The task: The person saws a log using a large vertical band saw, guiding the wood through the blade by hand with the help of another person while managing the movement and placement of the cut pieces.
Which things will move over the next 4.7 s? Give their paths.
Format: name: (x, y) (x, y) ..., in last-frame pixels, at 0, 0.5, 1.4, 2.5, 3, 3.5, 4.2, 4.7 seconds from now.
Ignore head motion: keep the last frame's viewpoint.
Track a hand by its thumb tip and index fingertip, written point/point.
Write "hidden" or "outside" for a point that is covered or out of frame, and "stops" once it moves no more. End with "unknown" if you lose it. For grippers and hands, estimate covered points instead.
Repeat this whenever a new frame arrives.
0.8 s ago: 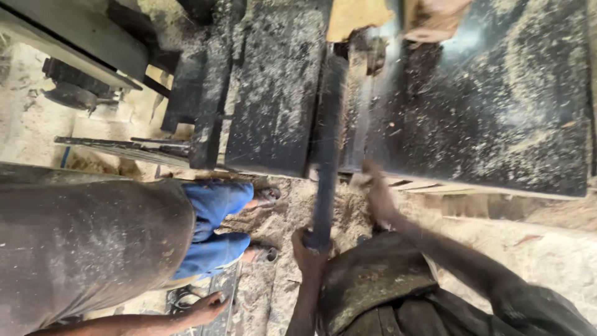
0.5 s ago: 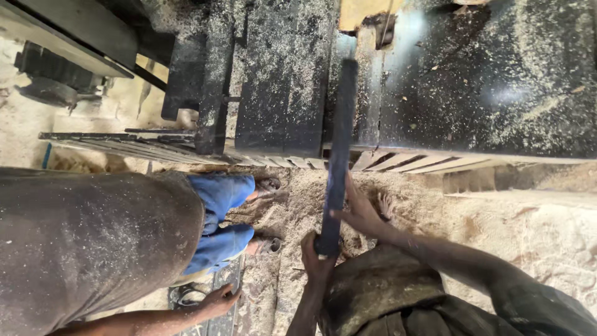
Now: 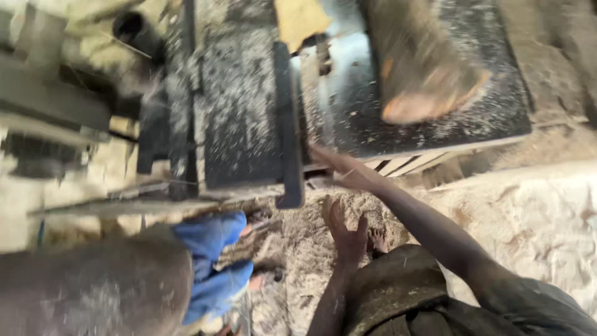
rough-barked log with flared end and orange patches: (420, 58) (448, 94) outside (380, 272) (374, 240) (370, 199) (365, 169) (351, 150)
left hand: (364, 211)/(337, 200) (423, 154)/(417, 152) outside outside outside/(355, 326) outside/(355, 298) (364, 313)/(353, 267) (359, 281)/(333, 241)
right hand: (320, 185)/(315, 144) (489, 163)/(494, 125) outside outside outside/(444, 332) outside/(438, 304) (418, 330)/(431, 269) (401, 294)/(416, 236)

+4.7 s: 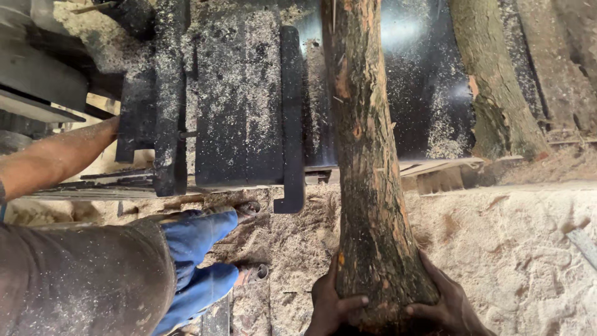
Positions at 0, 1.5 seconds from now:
rough-barked log with flared end and orange patches: (368, 159) (361, 104)
left hand: (368, 299)/(337, 251) (363, 191)/(334, 161)
right hand: (408, 309)/(423, 247) (394, 192)/(412, 148)

